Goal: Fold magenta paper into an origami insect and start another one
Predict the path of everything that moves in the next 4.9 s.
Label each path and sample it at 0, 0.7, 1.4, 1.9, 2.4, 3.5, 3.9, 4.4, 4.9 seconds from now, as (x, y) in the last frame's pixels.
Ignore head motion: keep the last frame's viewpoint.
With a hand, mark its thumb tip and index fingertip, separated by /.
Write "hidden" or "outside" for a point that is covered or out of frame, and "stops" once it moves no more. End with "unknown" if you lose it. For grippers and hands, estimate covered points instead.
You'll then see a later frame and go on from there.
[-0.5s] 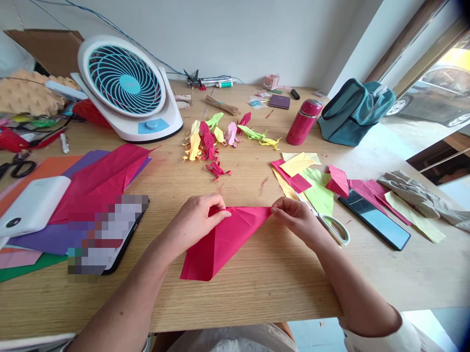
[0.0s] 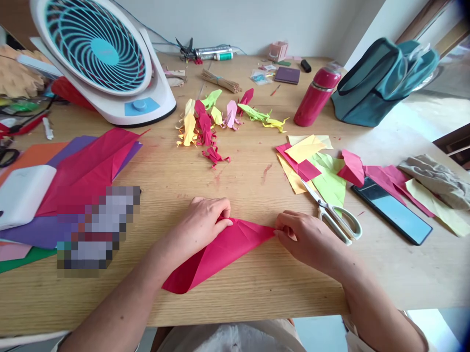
folded magenta paper sheet: (217, 251) (224, 266) (211, 252) (205, 251) (203, 252) (207, 260) stops
left hand: (229, 219)/(226, 222) (236, 232)/(232, 236) (238, 276)/(238, 248) (239, 288)/(240, 253) (243, 286)/(250, 251) (262, 304)/(271, 264) (270, 307)/(273, 261) (271, 308)/(271, 261) (275, 321)/(273, 261)
right hand: (282, 232)/(286, 239) (283, 294)/(276, 265) (281, 288)/(272, 265) (281, 291)/(269, 265) (280, 290)/(270, 264) (280, 293)/(277, 259) stops

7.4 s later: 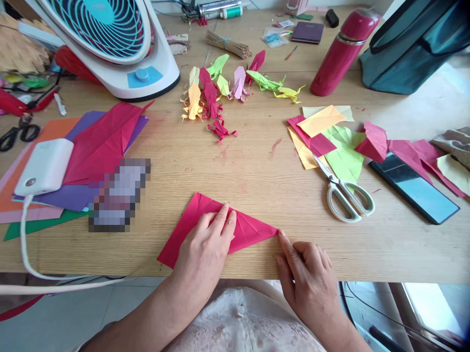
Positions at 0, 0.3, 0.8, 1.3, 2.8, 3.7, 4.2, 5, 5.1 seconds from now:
folded magenta paper sheet: (210, 229) (210, 228) (210, 228) (210, 229) (205, 231) (220, 206) stops
left hand: (225, 233)/(235, 214) (217, 236)/(237, 214) (220, 235)/(237, 214) (221, 235)/(238, 214) (225, 239)/(235, 222) (256, 243)/(245, 209) (258, 250)/(244, 209) (262, 257)/(242, 207) (263, 257)/(242, 207)
right hand: (282, 257)/(281, 230) (264, 254)/(264, 227) (250, 248)/(255, 224) (266, 255)/(272, 231) (232, 218)/(217, 213) (247, 202)/(236, 193) stops

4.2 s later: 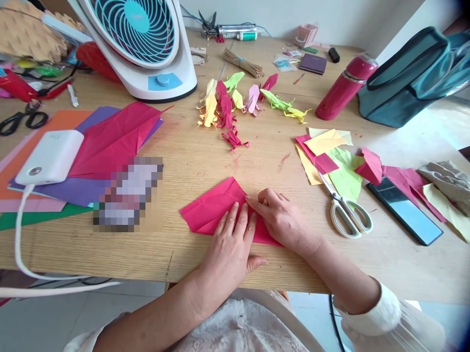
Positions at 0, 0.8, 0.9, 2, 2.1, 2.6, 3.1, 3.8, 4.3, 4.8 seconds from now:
left hand: (265, 259)/(253, 217) (268, 266)/(251, 215) (269, 267)/(251, 215) (264, 264)/(252, 215) (263, 263)/(253, 216) (265, 277)/(258, 225) (282, 295)/(279, 242) (291, 297)/(283, 244) (284, 296)/(276, 243) (268, 294)/(258, 242)

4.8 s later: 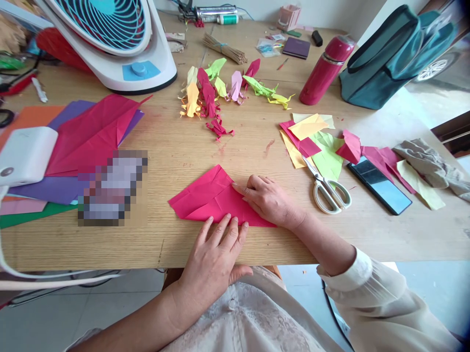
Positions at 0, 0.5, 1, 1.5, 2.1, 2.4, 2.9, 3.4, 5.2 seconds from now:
folded magenta paper sheet: (218, 198) (218, 199) (219, 200) (220, 201) (219, 202) (219, 202) (221, 202) (219, 178) (292, 228)
left hand: (256, 270)/(246, 225) (248, 265)/(238, 226) (245, 267)/(237, 224) (239, 265)/(226, 224) (213, 253)/(202, 222) (203, 251)/(193, 223) (209, 203)/(198, 178) (221, 168)/(214, 163) (240, 175)/(235, 185)
right hand: (244, 197)/(232, 187) (244, 197)/(232, 187) (244, 198)/(232, 188) (245, 198)/(232, 189) (245, 198)/(232, 189) (245, 198)/(233, 188) (253, 189)/(241, 178) (262, 172)/(260, 158) unknown

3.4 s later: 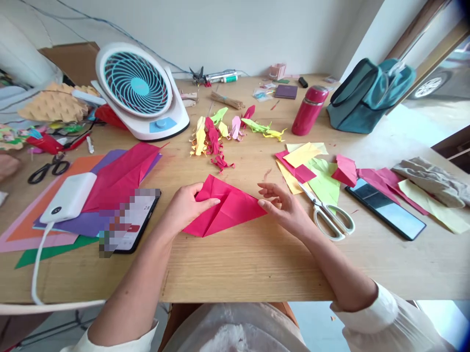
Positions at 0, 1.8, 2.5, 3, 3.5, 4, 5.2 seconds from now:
folded magenta paper sheet: (221, 208) (285, 259) (249, 262) (244, 267) (248, 269) stops
left hand: (221, 200)/(217, 195) (235, 208)/(232, 216) (226, 202)/(218, 215) (229, 204)/(222, 213) (233, 207)/(221, 217) (228, 204)/(219, 213) (224, 200)/(222, 207)

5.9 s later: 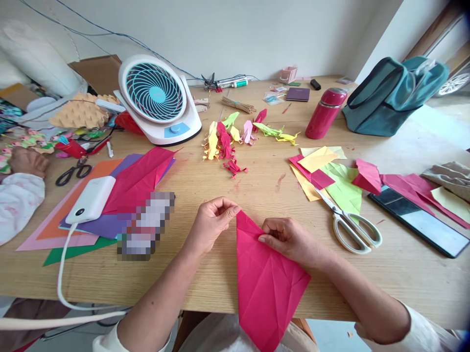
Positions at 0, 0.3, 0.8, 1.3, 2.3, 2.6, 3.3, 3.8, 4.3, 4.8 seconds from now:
folded magenta paper sheet: (268, 283) (268, 282) (268, 282) (267, 282) (263, 288) (254, 280) (249, 266) (244, 237) stops
left hand: (244, 206)/(236, 214) (241, 205)/(239, 212) (246, 212)/(236, 217) (244, 210)/(233, 215) (241, 203)/(234, 218) (240, 201)/(237, 213) (233, 203)/(233, 196) (219, 191)/(219, 172) (222, 187)/(220, 167) (228, 216)/(230, 196)
right hand: (258, 237)/(268, 244) (258, 236)/(268, 244) (258, 237)/(268, 244) (258, 238)/(270, 245) (257, 241)/(270, 246) (257, 245)/(274, 249) (232, 309)/(226, 273) (227, 266)/(226, 237) (224, 296)/(218, 258) (224, 294)/(218, 260)

